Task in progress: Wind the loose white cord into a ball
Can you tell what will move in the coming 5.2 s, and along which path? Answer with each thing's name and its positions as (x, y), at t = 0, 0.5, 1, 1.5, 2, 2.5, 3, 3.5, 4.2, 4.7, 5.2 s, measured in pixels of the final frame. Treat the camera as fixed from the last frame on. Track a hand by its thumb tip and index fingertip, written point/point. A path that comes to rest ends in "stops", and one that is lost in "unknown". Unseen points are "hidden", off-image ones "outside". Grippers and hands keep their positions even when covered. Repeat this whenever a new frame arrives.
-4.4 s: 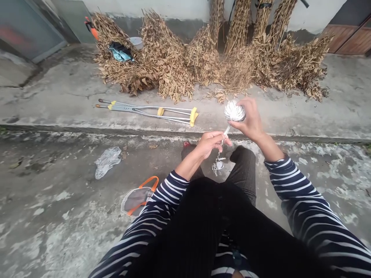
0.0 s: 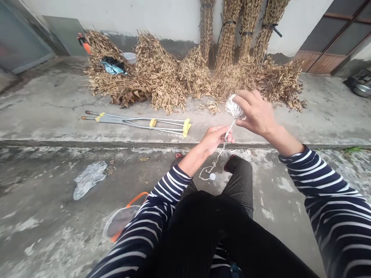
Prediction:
ball of white cord: (235, 107) (233, 117) (230, 119) (230, 121) (229, 122) (230, 122) (229, 124) (228, 127) (233, 122) (237, 119) (234, 121)
left hand: (233, 126)/(230, 134) (220, 144)/(220, 146) (229, 132)/(227, 137) (224, 142)/(224, 146) (227, 135)/(225, 139) (224, 144)/(225, 144) (227, 135)/(227, 139) (226, 141)/(226, 143) (217, 141)/(219, 142) (223, 137)/(221, 138) (229, 147)/(225, 150)
right hand: (229, 121)/(229, 100) (228, 126)/(230, 108) (224, 130)/(226, 112) (228, 130)/(228, 114) (226, 132)/(226, 116) (229, 131)/(229, 117) (226, 134)/(228, 119) (225, 137)/(227, 122) (232, 132)/(232, 118) (236, 128)/(235, 113) (233, 131)/(232, 115)

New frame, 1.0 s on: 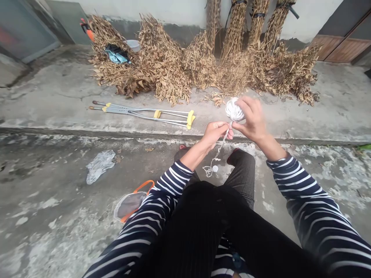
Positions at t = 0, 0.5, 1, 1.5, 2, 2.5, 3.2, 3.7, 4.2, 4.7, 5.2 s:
ball of white cord: (235, 110) (236, 111) (235, 113) (236, 113) (235, 115) (233, 118) (239, 113) (244, 109) (240, 111) (239, 114) (243, 111)
left hand: (234, 123)/(232, 129) (229, 134)/(228, 137) (232, 126)/(229, 130) (229, 135)/(229, 135) (232, 126)/(232, 130) (231, 132)/(231, 135) (221, 133)/(223, 134) (227, 128)/(225, 129) (233, 139)/(229, 141) (226, 145)/(225, 146) (224, 136)/(222, 135)
right hand: (228, 121)/(232, 102) (233, 121)/(233, 104) (231, 123)/(232, 107) (234, 123)/(235, 107) (231, 125)/(234, 110) (230, 128)/(232, 113) (238, 123)/(238, 109) (241, 119)/(241, 103) (238, 122)/(238, 106) (238, 125)/(236, 110) (241, 121)/(241, 106)

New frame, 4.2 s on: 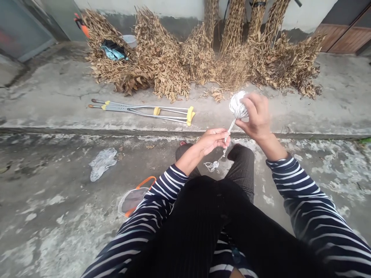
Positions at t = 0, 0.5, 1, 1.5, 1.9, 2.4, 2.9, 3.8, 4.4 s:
ball of white cord: (239, 106) (238, 109) (242, 106) (239, 107) (234, 121) (235, 128) (231, 144) (227, 148) (223, 146)
left hand: (233, 134)/(229, 136) (226, 141)/(225, 142) (223, 131)/(221, 130) (224, 133)/(224, 130) (221, 140)/(224, 137) (216, 131)/(211, 134) (222, 134)/(214, 136) (219, 139)/(215, 143) (217, 136)/(219, 138)
right hand: (238, 117)/(238, 100) (237, 120)/(236, 104) (240, 116)/(241, 100) (237, 118)/(236, 101) (235, 130)/(231, 115) (238, 136)/(230, 124) (239, 146)/(226, 137) (233, 152)/(223, 141) (229, 152)/(224, 137)

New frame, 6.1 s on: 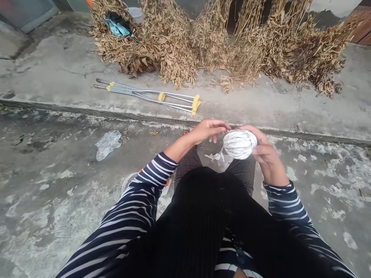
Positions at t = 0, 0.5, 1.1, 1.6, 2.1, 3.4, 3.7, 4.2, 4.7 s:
ball of white cord: (239, 144) (234, 149) (234, 150) (244, 126) (236, 115) (236, 96) (232, 103) (245, 95) (251, 74)
left hand: (227, 132)/(230, 130) (225, 136)/(222, 138) (224, 150)/(223, 150) (233, 134)/(224, 142) (224, 124)/(224, 128) (227, 112)/(225, 116) (223, 113)/(224, 113) (228, 122)/(228, 127) (228, 133)/(231, 132)
right hand: (248, 151)/(240, 129) (243, 155)/(233, 134) (243, 154)/(235, 137) (253, 128)/(242, 112) (240, 119)/(239, 105) (235, 108)/(242, 89) (232, 114)/(240, 93) (241, 101)/(248, 87) (250, 84)/(260, 64)

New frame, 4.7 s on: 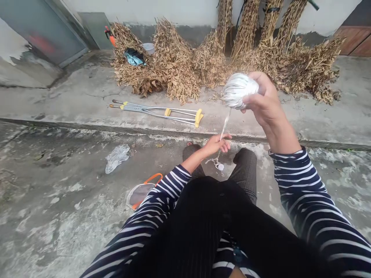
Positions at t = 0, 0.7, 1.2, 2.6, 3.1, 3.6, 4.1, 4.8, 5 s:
ball of white cord: (240, 91) (227, 105) (225, 102) (230, 85) (233, 115) (224, 134) (231, 145) (267, 106) (273, 100)
left hand: (228, 142)/(231, 141) (225, 117)/(223, 117) (224, 115)/(222, 120) (225, 120)/(222, 128) (220, 119)/(216, 127) (221, 110)/(221, 117) (214, 128)/(210, 131) (205, 127)/(206, 128) (205, 122)/(205, 127)
right hand: (239, 99)/(247, 83) (231, 109)/(228, 96) (226, 108)/(228, 93) (226, 104)/(228, 82) (231, 124)/(230, 113) (224, 143)/(225, 128) (237, 148)/(228, 137) (277, 103)/(266, 93) (283, 99)/(271, 89)

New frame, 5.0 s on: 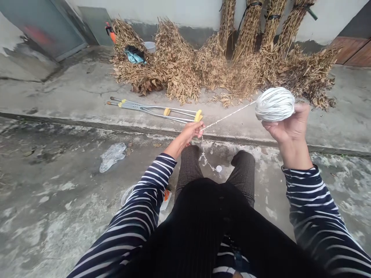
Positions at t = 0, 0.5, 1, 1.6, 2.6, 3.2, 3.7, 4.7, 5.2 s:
ball of white cord: (275, 104) (242, 121) (249, 128) (238, 142) (236, 147) (239, 145) (238, 150) (240, 146) (238, 148)
left hand: (206, 123)/(205, 128) (237, 115)/(239, 109) (230, 120)/(229, 123) (229, 110)/(217, 118) (228, 125)/(222, 129) (224, 142)/(229, 140) (227, 132)/(221, 138) (233, 136)/(233, 133) (228, 131)/(227, 136)
right hand: (284, 104)/(273, 93) (250, 116)/(238, 113) (256, 122)/(239, 121) (244, 145)/(232, 125) (241, 148)/(233, 137) (246, 146)/(235, 133) (244, 151)/(233, 139) (247, 143)/(236, 134) (242, 146)/(234, 137)

